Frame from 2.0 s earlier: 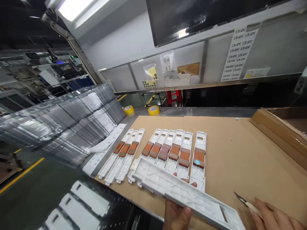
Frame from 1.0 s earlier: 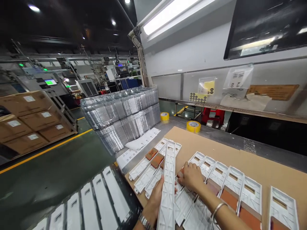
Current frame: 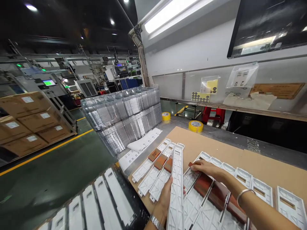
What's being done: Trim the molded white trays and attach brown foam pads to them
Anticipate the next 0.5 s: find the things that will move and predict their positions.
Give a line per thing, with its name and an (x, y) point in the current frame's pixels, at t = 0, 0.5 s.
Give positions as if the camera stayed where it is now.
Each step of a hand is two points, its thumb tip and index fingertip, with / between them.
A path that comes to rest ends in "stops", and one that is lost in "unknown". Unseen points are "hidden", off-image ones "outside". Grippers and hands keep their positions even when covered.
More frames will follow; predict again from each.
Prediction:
white molded plastic tray: (177, 189) (191, 206)
brown foam pad: (195, 168) (192, 195)
left hand: (173, 173)/(183, 183) (183, 193)/(187, 186)
right hand: (189, 167)/(191, 168) (197, 209)/(190, 177)

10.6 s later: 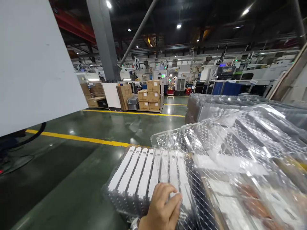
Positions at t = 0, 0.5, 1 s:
clear plastic packing tray: (235, 167) (246, 189) (207, 219)
left hand: (175, 201)/(182, 197) (173, 204)/(181, 198) (158, 168)/(155, 159)

